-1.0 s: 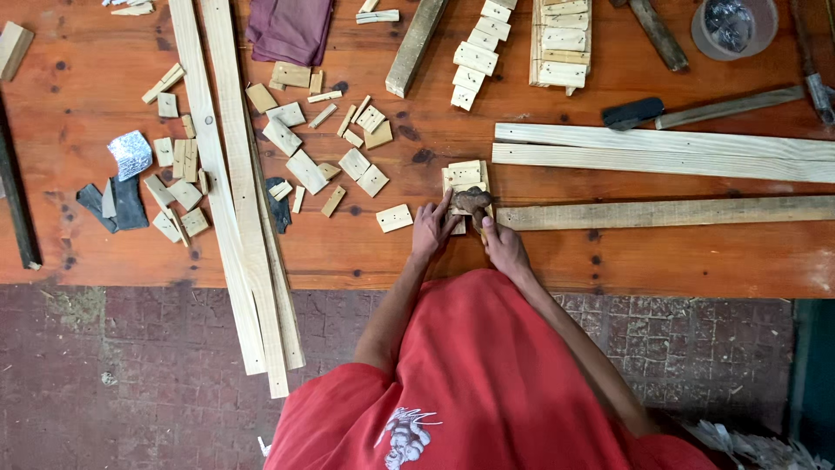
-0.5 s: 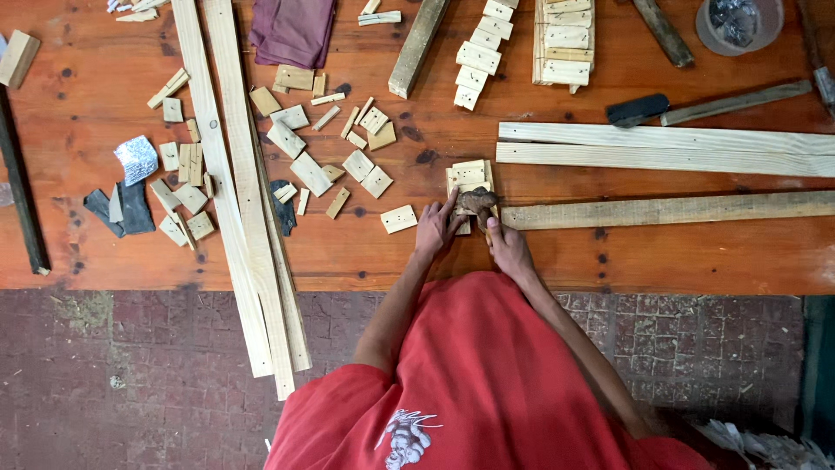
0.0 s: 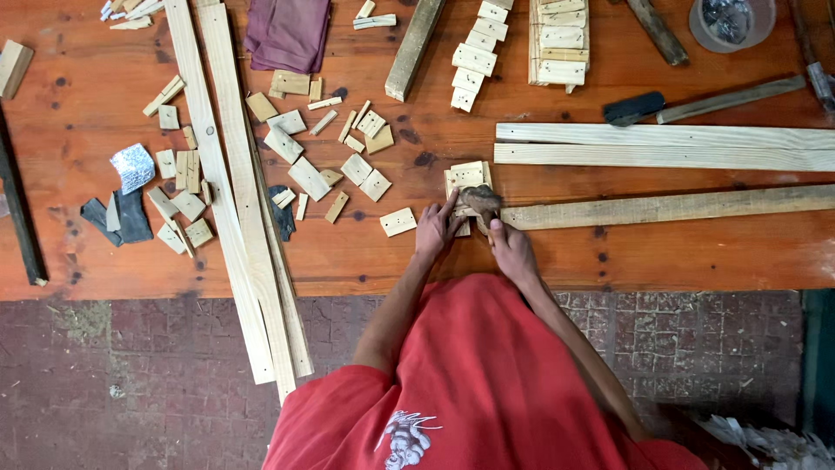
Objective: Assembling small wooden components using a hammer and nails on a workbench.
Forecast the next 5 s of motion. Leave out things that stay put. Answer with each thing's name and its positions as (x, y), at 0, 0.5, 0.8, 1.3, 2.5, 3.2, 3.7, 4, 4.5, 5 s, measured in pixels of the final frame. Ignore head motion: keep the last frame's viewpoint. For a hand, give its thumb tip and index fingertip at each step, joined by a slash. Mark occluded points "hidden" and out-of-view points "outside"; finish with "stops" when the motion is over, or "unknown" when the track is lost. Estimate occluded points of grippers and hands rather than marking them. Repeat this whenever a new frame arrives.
ball-peen hammer with yellowish handle: (485, 209) (488, 221) (487, 213) (485, 219) (486, 218) (481, 213) (477, 217) (476, 215) (474, 219) (481, 227)
left hand: (466, 216)/(458, 189) (470, 228)/(456, 188) (463, 219)/(457, 189) (466, 242)/(454, 189) (463, 216)/(459, 189) stops
right hand: (493, 222)/(493, 246) (496, 229)/(493, 253) (498, 222)/(492, 246) (496, 227)/(491, 255) (492, 224)/(492, 248) (485, 226)/(488, 248) (485, 229)/(488, 246) (483, 227)/(486, 245) (484, 226)/(487, 243) (485, 239)/(489, 250)

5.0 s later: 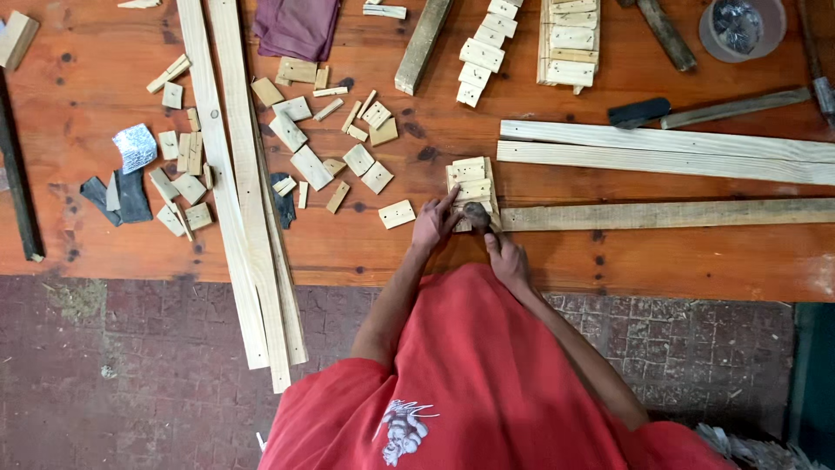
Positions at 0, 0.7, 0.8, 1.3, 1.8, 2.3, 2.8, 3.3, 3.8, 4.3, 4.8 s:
ball-peen hammer with yellowish handle: (481, 223) (493, 222) (493, 222) (493, 221) (474, 222) (479, 219) (500, 224) (580, 215) (615, 175) (605, 176) (625, 180)
left hand: (462, 214)/(459, 185) (466, 211)/(458, 191) (466, 213)/(462, 201) (464, 217)/(460, 198) (458, 217)/(459, 195) (460, 215)/(460, 196) (462, 215)/(462, 195) (470, 210)/(465, 194) (515, 215)/(512, 201) (566, 213)/(564, 206) (613, 195)/(614, 191)
right hand: (485, 235)/(488, 247) (498, 228)/(496, 251) (498, 227)/(496, 251) (497, 227)/(496, 252) (481, 234)/(485, 246) (481, 230)/(486, 248) (505, 234)/(502, 254) (565, 231)/(575, 237) (598, 199)/(605, 197) (585, 200)/(599, 195) (628, 188)/(628, 192)

